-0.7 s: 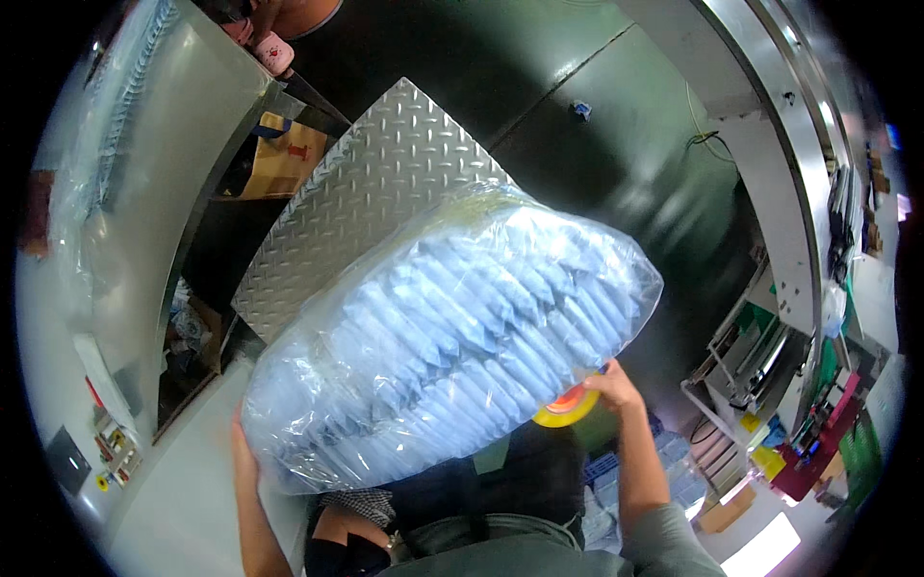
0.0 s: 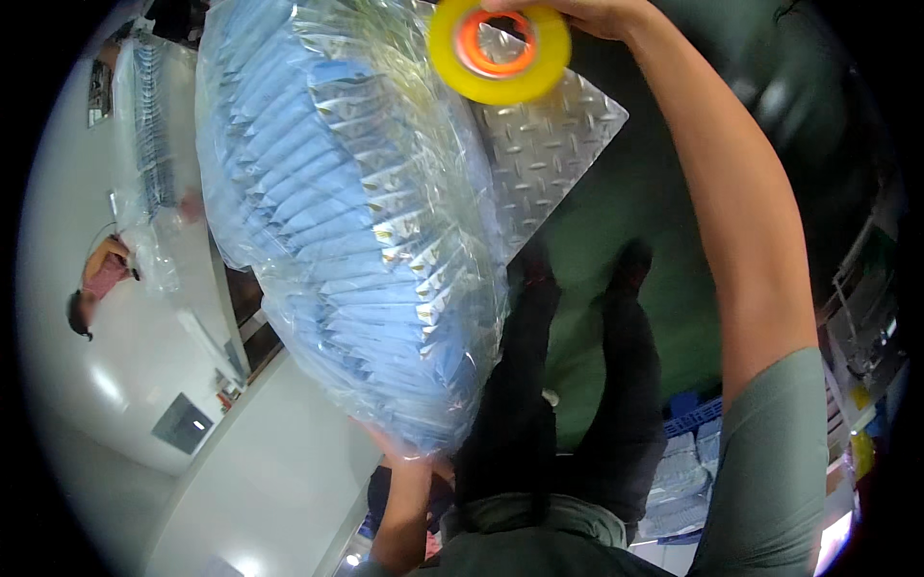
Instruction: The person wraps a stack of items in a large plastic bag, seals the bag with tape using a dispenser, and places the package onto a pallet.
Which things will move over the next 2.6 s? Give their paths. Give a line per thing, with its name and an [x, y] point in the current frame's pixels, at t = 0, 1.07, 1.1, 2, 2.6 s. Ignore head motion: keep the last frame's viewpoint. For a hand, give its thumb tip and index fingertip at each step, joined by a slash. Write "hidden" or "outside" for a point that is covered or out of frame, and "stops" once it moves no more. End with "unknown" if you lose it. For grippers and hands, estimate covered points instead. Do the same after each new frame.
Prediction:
clear plastic bag of light blue packets: [354, 216] [347, 212] [351, 208] [357, 195] [339, 198]
yellow tape roll with orange dispenser core: [498, 45] [525, 412] [521, 417] hidden hidden
left hand: [351, 418]/[377, 379] [476, 416]/[490, 354] [472, 408]/[488, 353] [497, 427]/[510, 403] [195, 221]/[238, 195]
right hand: [473, 11]/outside [499, 405]/[490, 392] [499, 413]/[491, 400] unknown

